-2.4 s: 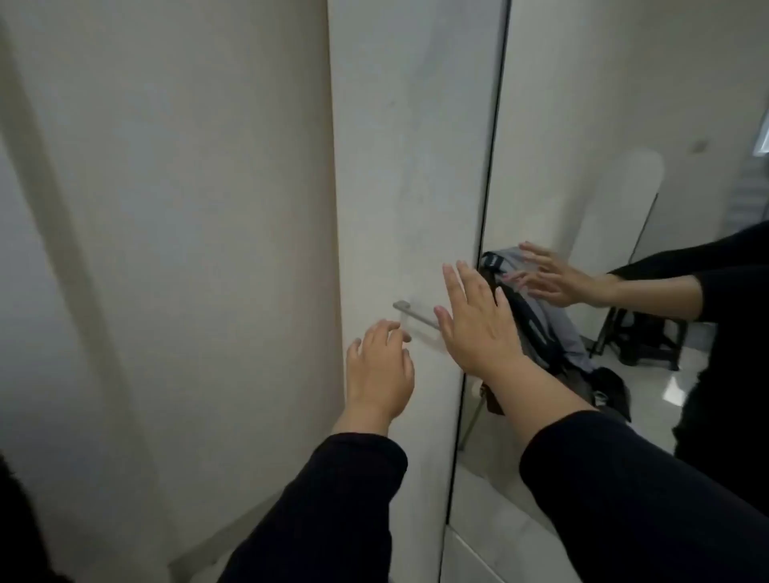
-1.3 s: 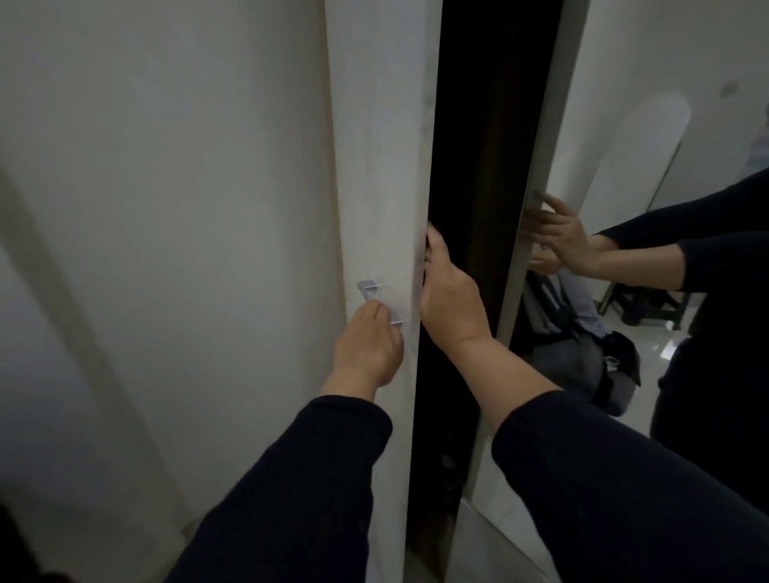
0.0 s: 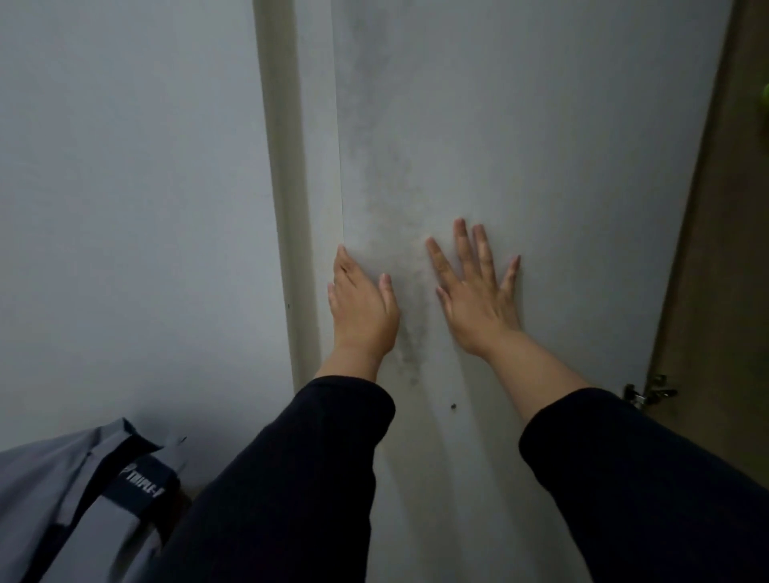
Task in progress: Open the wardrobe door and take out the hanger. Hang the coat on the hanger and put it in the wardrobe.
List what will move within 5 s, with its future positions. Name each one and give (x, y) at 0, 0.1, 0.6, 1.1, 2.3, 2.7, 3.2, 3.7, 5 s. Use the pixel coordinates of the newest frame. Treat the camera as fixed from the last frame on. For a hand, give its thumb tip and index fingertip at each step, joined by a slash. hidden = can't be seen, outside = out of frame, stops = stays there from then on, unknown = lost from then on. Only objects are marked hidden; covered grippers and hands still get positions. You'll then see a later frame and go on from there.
white wardrobe door: (511, 276) (507, 274) (508, 270) (591, 149) stops
green plastic hanger: hidden hidden hidden outside outside outside outside outside (71, 490)
left hand: (382, 274)/(336, 248) (383, 269)/(339, 247) (386, 266)/(351, 247) (536, 254)/(534, 204) outside outside outside outside (103, 407)/(118, 416)
right hand: (439, 282)/(433, 233) (440, 279)/(431, 233) (465, 287)/(438, 236) (660, 288)/(639, 212) outside outside outside outside (132, 416)/(158, 432)

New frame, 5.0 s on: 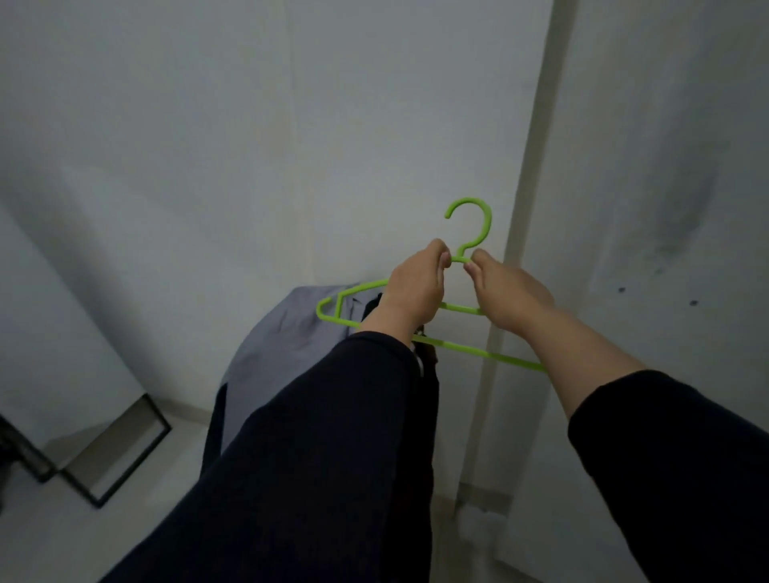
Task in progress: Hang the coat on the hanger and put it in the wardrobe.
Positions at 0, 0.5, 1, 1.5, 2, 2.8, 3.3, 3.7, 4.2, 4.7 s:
green plastic hanger: (457, 295) (437, 267) (433, 276) (433, 273) (392, 261) (335, 279) (355, 261) (341, 235) (326, 225) (354, 174)
gray and navy jacket: (294, 361) (327, 366) (323, 371) (346, 384) (324, 391) (299, 397) (341, 375) (336, 376) (326, 370) (357, 359)
left hand: (444, 250)/(441, 261) (367, 310)/(360, 298) (365, 311)/(339, 302) (327, 287)/(304, 294) (234, 264)/(229, 272) (247, 255)/(254, 255) (296, 262)/(295, 238) (274, 252)/(278, 235) (254, 248)/(257, 228) (277, 208)/(277, 192)
right hand: (467, 259)/(476, 275) (453, 249)/(458, 256) (446, 264)/(452, 273) (448, 255)/(455, 265) (412, 240)/(418, 250) (356, 258)/(366, 266) (369, 241)/(378, 250) (364, 295)/(365, 294) (419, 313)/(412, 319) (462, 258)/(463, 267)

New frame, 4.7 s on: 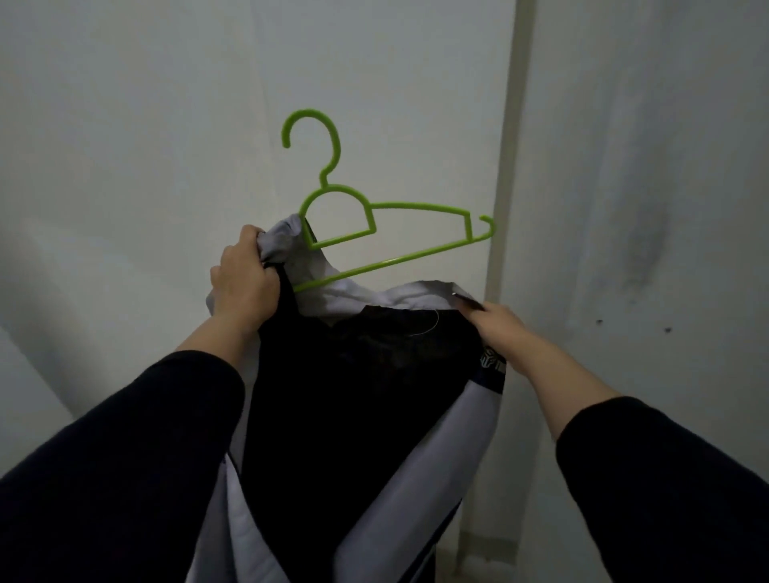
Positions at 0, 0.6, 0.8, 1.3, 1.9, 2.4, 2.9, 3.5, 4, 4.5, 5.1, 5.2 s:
green plastic hanger: (339, 226) (581, 221) (698, 192) outside outside outside outside hidden hidden hidden hidden outside
gray and navy jacket: (354, 421) (530, 395) (621, 398) outside outside outside outside outside outside outside outside outside
left hand: (261, 264)/(261, 246) (479, 221)/(492, 198) (564, 189)/(583, 169) outside outside outside outside outside outside outside outside outside
right hand: (451, 302)/(452, 310) outside outside outside outside unknown

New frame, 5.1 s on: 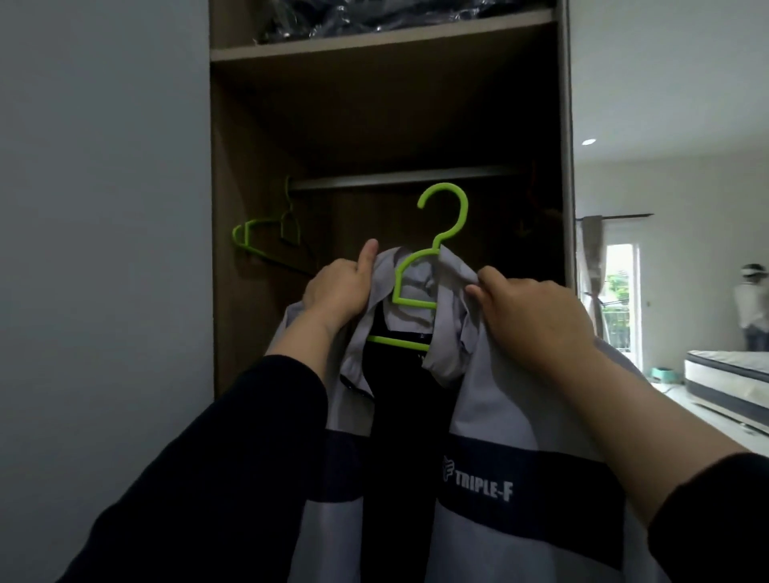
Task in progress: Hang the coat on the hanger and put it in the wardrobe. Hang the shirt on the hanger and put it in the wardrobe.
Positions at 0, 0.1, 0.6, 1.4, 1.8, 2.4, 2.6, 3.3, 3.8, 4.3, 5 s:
green plastic hanger: (418, 286) (408, 281) (418, 241) (402, 226) (400, 224) (394, 216) (400, 216) (400, 216) hidden hidden hidden
green plastic hanger: (286, 237) (286, 237) (286, 237) (298, 231) (315, 216) (313, 274) (320, 286) (353, 444) outside hidden hidden
gray and navy jacket: (433, 445) (431, 437) (437, 377) (408, 348) (404, 348) (405, 375) (417, 393) (417, 393) (417, 393) hidden hidden
left hand: (372, 241)/(365, 295) (359, 240)/(361, 289) (337, 251)/(339, 235) (277, 238)/(277, 240) (292, 228)/(297, 238) (286, 292)/(283, 287) (293, 311)/(291, 304) (310, 491)/(305, 477) outside unknown
right hand: (472, 285)/(491, 289) (454, 276)/(476, 278) (436, 228)/(451, 223) (417, 219)/(418, 218) (415, 219)/(415, 217) (410, 245)/(413, 234) (375, 267)/(366, 253) (359, 409)/(348, 398) outside unknown

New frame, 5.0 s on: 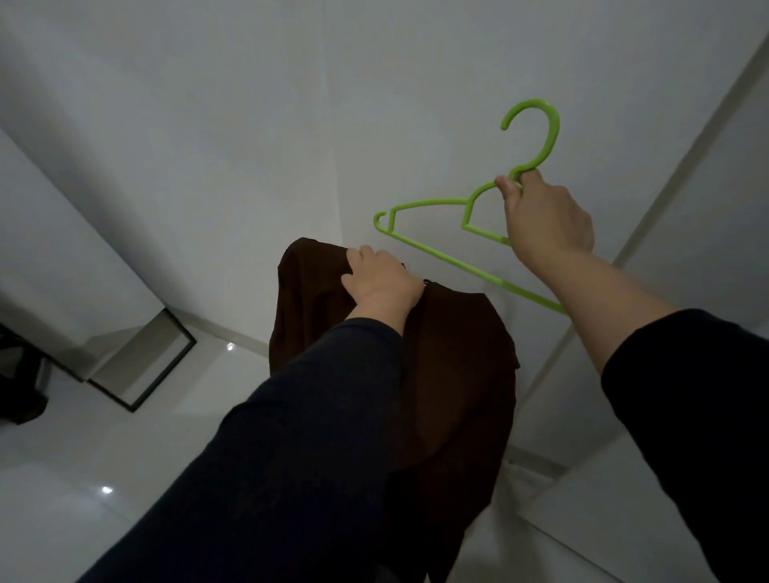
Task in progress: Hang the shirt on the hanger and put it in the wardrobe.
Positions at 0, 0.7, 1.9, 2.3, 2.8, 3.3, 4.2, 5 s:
green plastic hanger: (499, 222) (505, 226) (435, 217) (462, 201) (466, 204) (411, 161) (281, 100) (558, 80)
dark brown shirt: (415, 385) (384, 405) (391, 367) (384, 370) (403, 371) (379, 359) (388, 370) (457, 367)
left hand: (411, 270)/(381, 256) (323, 246)/(319, 249) (361, 180)/(343, 165) (301, 144)/(275, 190) (425, 138)/(367, 160) (341, 89)/(292, 131) (210, 93)/(202, 147) (485, 7)/(406, 82)
right hand: (510, 172)/(522, 180) (522, 165)/(523, 195) (441, 128)/(428, 176) (478, 103)/(482, 170) (519, 136)/(484, 188) (593, 255)/(570, 249) (603, 142)/(632, 140) (654, 53)/(665, 92)

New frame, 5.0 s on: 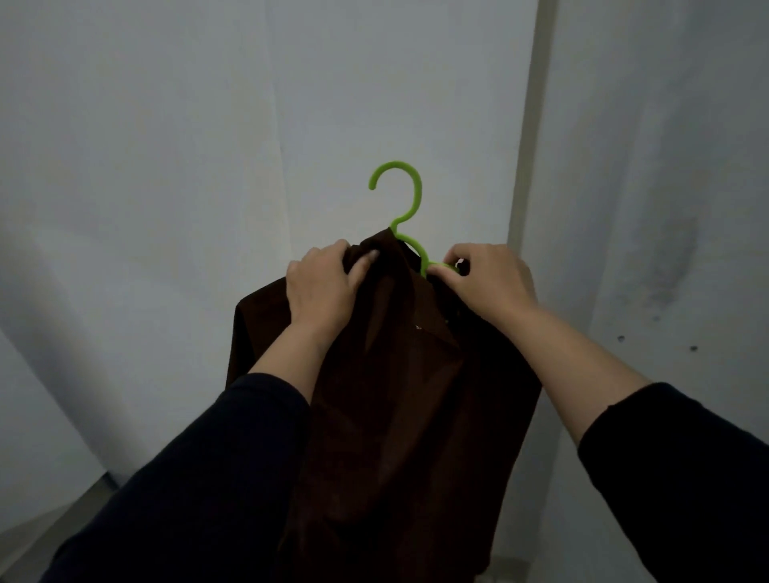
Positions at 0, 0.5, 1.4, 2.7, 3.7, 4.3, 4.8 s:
green plastic hanger: (402, 267) (597, 272) outside hidden hidden hidden hidden
dark brown shirt: (396, 415) (540, 454) outside hidden hidden hidden hidden
left hand: (371, 248)/(346, 270) (475, 230)/(449, 272) outside unknown
right hand: (428, 259)/(442, 267) (659, 270)/(656, 266) outside unknown

